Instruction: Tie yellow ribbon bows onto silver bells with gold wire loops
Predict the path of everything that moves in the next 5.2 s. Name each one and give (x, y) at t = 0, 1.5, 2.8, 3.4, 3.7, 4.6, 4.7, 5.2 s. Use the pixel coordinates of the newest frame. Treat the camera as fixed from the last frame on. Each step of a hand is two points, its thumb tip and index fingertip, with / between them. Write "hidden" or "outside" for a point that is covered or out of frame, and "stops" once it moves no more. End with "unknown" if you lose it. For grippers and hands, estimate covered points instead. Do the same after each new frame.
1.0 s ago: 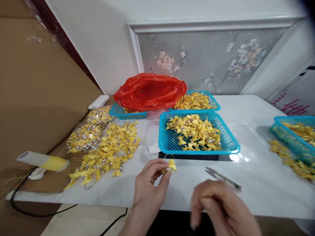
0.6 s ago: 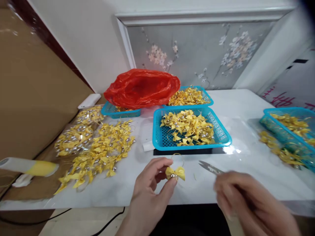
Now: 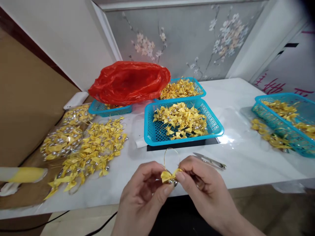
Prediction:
yellow ribbon bow with silver bells and gold loop: (171, 177) (169, 174) (174, 172) (173, 172) (173, 172) (175, 172) (174, 172) (177, 173)
left hand: (170, 182)/(166, 173) (168, 178)/(165, 171) (168, 176)/(170, 174) (167, 177)/(170, 176) (166, 178)/(170, 176) (165, 182)/(172, 179) (165, 182)/(171, 179) (159, 185)/(172, 182)
right hand: (178, 172)/(181, 184) (189, 183)/(178, 180) (189, 182)/(180, 180) (190, 184)/(181, 182) (190, 183)/(181, 183) (190, 183)/(180, 182) (188, 183)/(180, 185) (189, 184)/(182, 191)

